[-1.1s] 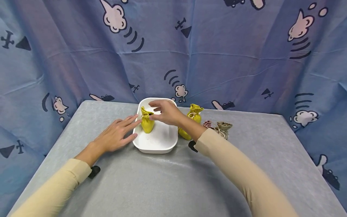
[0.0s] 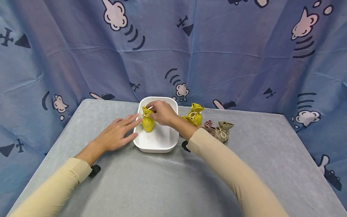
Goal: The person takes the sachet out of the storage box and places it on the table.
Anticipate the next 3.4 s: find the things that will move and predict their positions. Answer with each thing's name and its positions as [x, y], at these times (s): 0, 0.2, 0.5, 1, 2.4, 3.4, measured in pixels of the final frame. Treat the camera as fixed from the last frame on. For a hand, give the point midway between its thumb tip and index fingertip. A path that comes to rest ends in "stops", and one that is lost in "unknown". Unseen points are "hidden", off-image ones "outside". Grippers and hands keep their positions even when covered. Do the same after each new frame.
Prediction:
yellow drawstring sachet with white daisy: [148, 122] [149, 121] [150, 122] [155, 124] [178, 122] [189, 142]
right hand: [154, 111] [156, 111] [157, 111] [161, 113] [186, 110] [196, 132]

